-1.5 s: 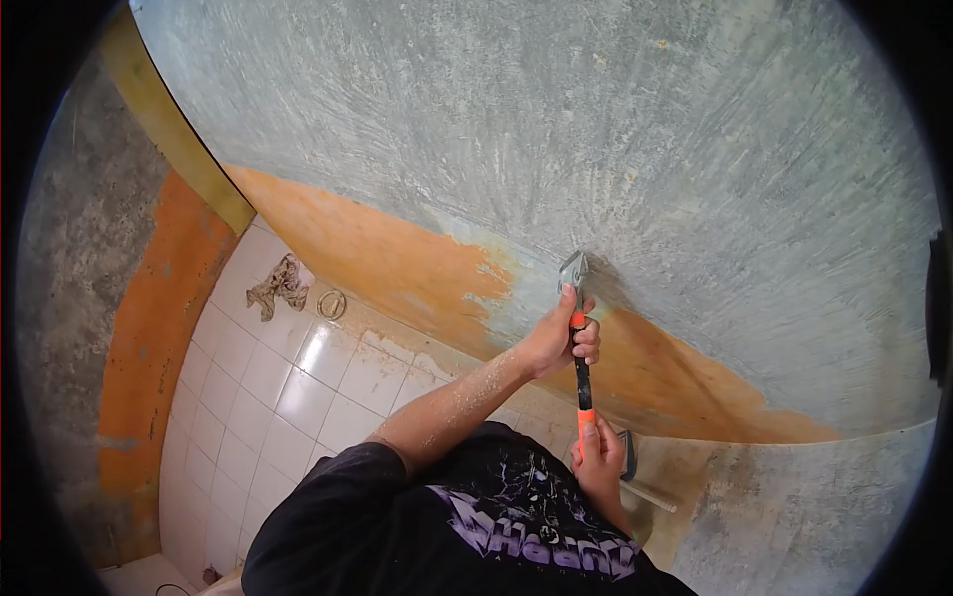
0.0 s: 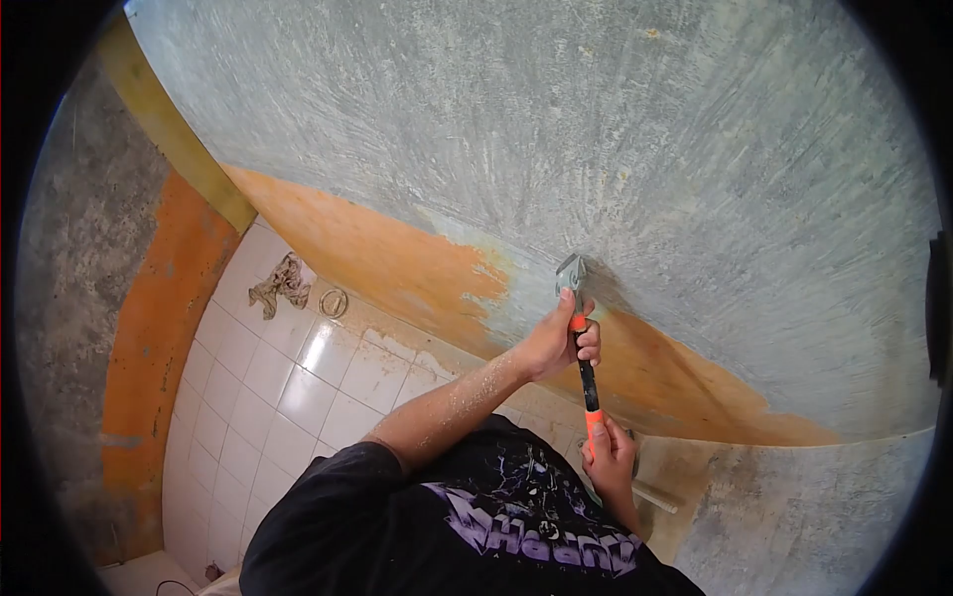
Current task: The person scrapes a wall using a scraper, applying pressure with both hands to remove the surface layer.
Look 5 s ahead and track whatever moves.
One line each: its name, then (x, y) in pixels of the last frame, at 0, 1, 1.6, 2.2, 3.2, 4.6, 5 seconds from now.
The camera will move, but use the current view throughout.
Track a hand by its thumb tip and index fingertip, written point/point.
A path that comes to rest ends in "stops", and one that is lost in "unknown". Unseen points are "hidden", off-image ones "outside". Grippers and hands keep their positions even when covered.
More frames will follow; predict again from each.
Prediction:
scraper with orange and black handle: (585, 361) (574, 355) (573, 356) (547, 344) (492, 315) (460, 296) (450, 301)
left hand: (563, 284)/(588, 315) (549, 276)/(575, 307) (541, 271)/(572, 302) (516, 261)/(551, 288) (457, 232)/(492, 260) (421, 217)/(458, 241) (416, 222)/(445, 250)
right hand: (597, 424)/(586, 414) (591, 420)/(583, 410) (587, 416)/(580, 406) (568, 407)/(561, 398) (516, 377)/(515, 373) (488, 358)/(487, 357) (472, 361)/(470, 363)

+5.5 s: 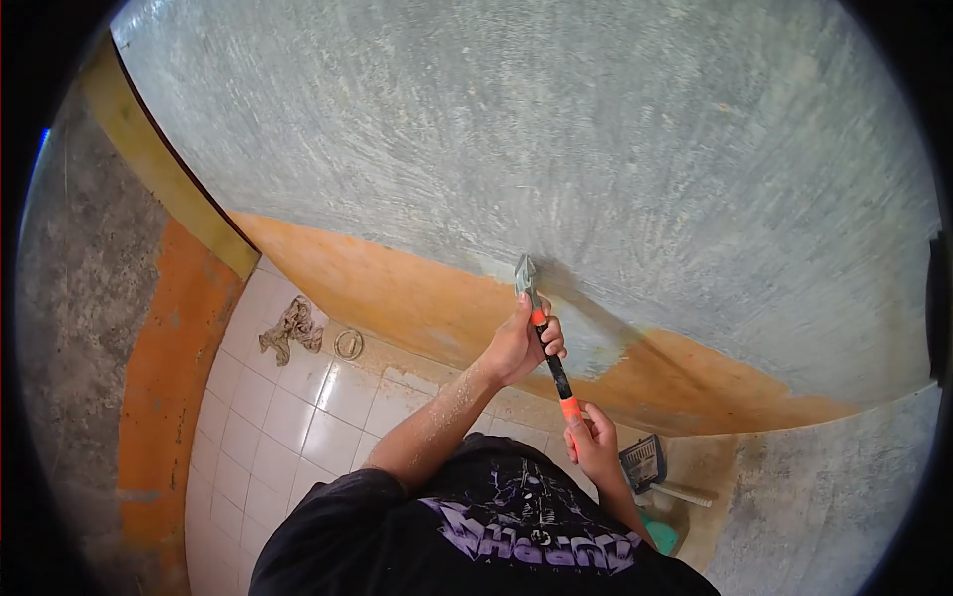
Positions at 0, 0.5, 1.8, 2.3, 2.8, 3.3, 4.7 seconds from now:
scraper with orange and black handle: (554, 359) (597, 376) (522, 344) (504, 337) (487, 336) (599, 376) (630, 379)
left hand: (521, 292)/(546, 315) (573, 307)/(598, 336) (482, 266)/(509, 296) (470, 261)/(497, 292) (457, 262)/(481, 292) (577, 297)/(598, 331) (605, 314)/(625, 340)
right hand: (572, 415)/(566, 407) (612, 431)/(603, 418) (541, 399)/(536, 393) (528, 393)/(526, 387) (507, 394)/(506, 388) (613, 432)/(605, 423) (645, 430)/(638, 421)

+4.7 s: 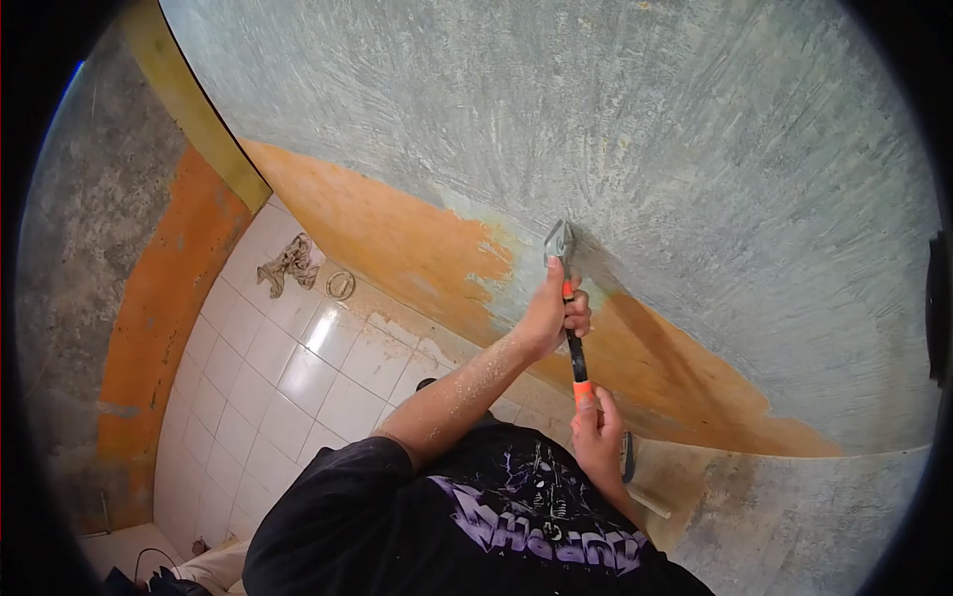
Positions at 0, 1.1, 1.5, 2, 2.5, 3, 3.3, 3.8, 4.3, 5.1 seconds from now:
scraper with orange and black handle: (573, 335) (570, 338) (572, 336) (567, 335) (554, 325) (558, 327) (548, 318) (540, 311) (557, 326) (520, 302)
left hand: (550, 255)/(572, 290) (546, 256)/(570, 289) (546, 256)/(571, 288) (543, 253)/(567, 286) (528, 243)/(553, 277) (532, 245)/(557, 278) (522, 237)/(547, 271) (511, 229)/(538, 262) (530, 244)/(555, 278) (490, 222)/(516, 253)
right hand: (584, 399)/(580, 389) (579, 400)/(577, 391) (582, 398)/(581, 388) (575, 396)/(572, 388) (565, 386)/(562, 379) (570, 389)/(566, 380) (559, 383)/(557, 375) (556, 373)/(551, 368) (570, 390)/(569, 382) (533, 362)/(533, 357)

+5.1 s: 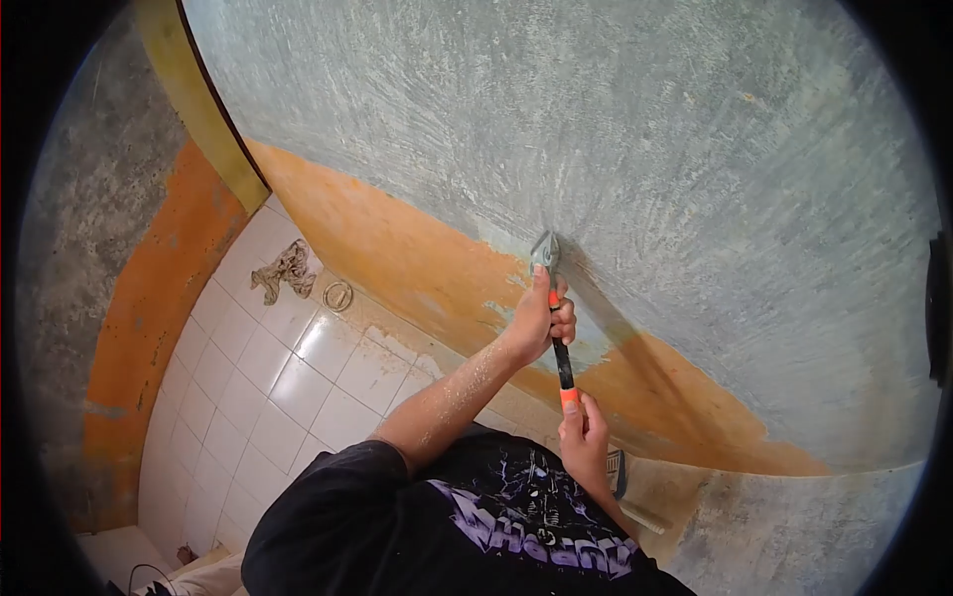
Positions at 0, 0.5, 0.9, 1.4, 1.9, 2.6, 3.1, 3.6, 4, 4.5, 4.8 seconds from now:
scraper with orange and black handle: (560, 344) (565, 348) (544, 335) (549, 337) (533, 329) (526, 324) (513, 321) (468, 292) (496, 322) (502, 320) (506, 322)
left hand: (537, 263)/(560, 296) (541, 265)/(564, 297) (518, 250)/(543, 284) (526, 254)/(550, 291) (505, 243)/(530, 279) (497, 240)/(525, 274) (487, 234)/(513, 272) (439, 211)/(465, 240) (481, 236)/(498, 276) (487, 233)/(505, 274) (493, 233)/(511, 275)
right hand: (569, 401)/(566, 395) (574, 407)/(569, 401) (553, 395)/(549, 392) (558, 401)/(553, 394) (544, 388)/(543, 382) (536, 387)/(534, 383) (520, 375)/(521, 371) (483, 351)/(484, 347) (500, 383)/(501, 379) (509, 383)/(506, 378) (512, 385)/(511, 378)

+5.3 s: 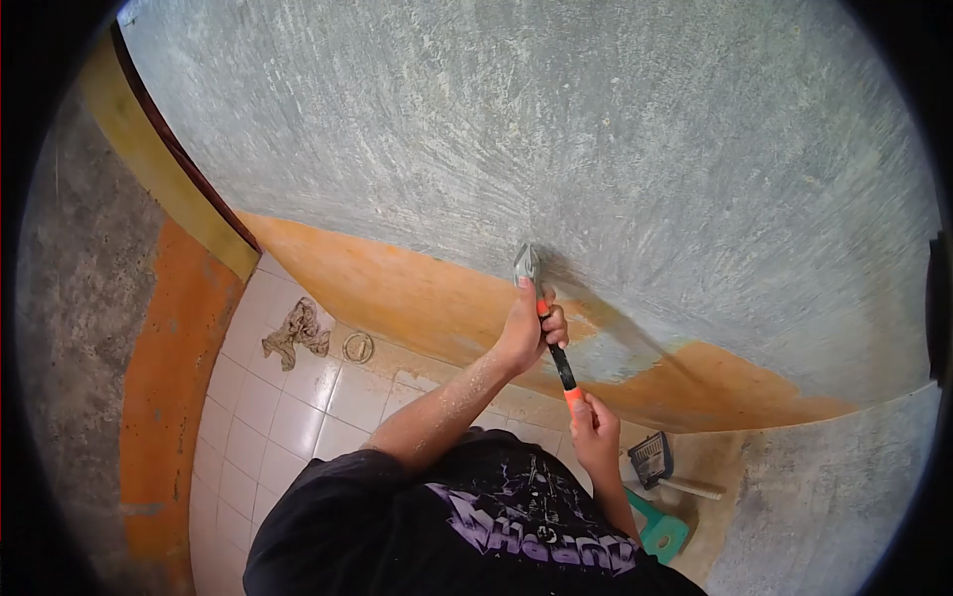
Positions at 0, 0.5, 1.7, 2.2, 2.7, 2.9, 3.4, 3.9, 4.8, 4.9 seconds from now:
scraper with orange and black handle: (557, 350) (560, 351) (584, 403) (659, 516) (705, 500) (732, 479) (768, 456) (799, 444) (806, 438) (806, 437)
left hand: (525, 276)/(553, 304) (531, 278)/(553, 311) (568, 333)/(589, 361) (669, 469)/(674, 489) (710, 456)/(716, 475) (743, 436)/(745, 454) (781, 417)/(780, 430) (812, 410)/(811, 422) stops
right hand: (577, 402)/(572, 396) (580, 406)/(573, 397) (588, 450)/(587, 437) (650, 550)/(648, 538) (699, 534)/(696, 523) (720, 511)/(716, 501) (761, 483)/(751, 480) (795, 469)/(784, 467) (803, 461)/(796, 454) (802, 461)/(796, 455)

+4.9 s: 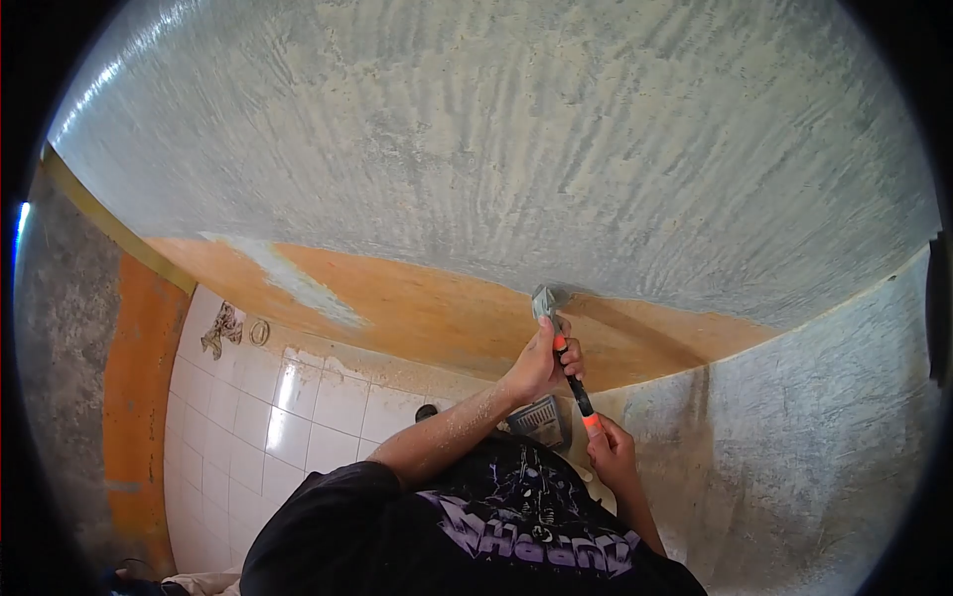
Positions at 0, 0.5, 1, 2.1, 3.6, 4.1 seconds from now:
scraper with orange and black handle: (573, 380) (571, 377) (566, 373) (558, 375) (544, 372) (527, 367)
left hand: (543, 313)/(565, 339) (535, 311)/(561, 334) (524, 306)/(553, 328) (518, 305)/(548, 329) (500, 297)/(532, 322) (484, 292)/(515, 316)
right hand: (592, 428)/(586, 415) (590, 424)/(584, 415) (590, 418)/(588, 407) (582, 423)/(577, 414) (571, 418)/(564, 416) (558, 413)/(553, 413)

